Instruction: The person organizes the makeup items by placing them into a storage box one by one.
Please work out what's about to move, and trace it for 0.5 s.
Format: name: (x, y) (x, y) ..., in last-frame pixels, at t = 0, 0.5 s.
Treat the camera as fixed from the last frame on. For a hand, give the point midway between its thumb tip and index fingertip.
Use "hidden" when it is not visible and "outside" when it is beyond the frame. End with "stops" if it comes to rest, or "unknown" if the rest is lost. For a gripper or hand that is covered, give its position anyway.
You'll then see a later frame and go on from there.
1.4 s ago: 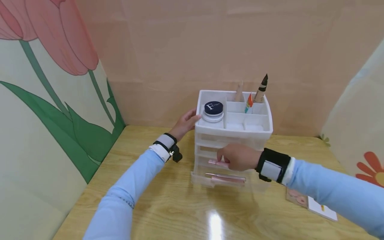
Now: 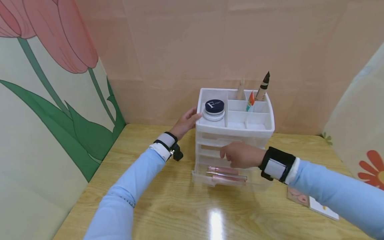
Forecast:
right hand: (237, 163) (252, 159)

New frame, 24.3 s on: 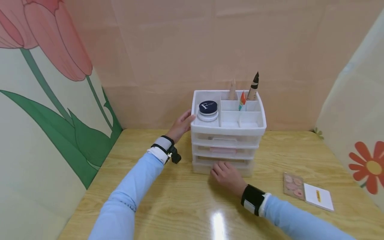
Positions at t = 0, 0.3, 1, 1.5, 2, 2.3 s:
clear plastic drawer: (223, 167) (223, 171) (223, 177) stops
right hand: (226, 169) (225, 174) (226, 182) stops

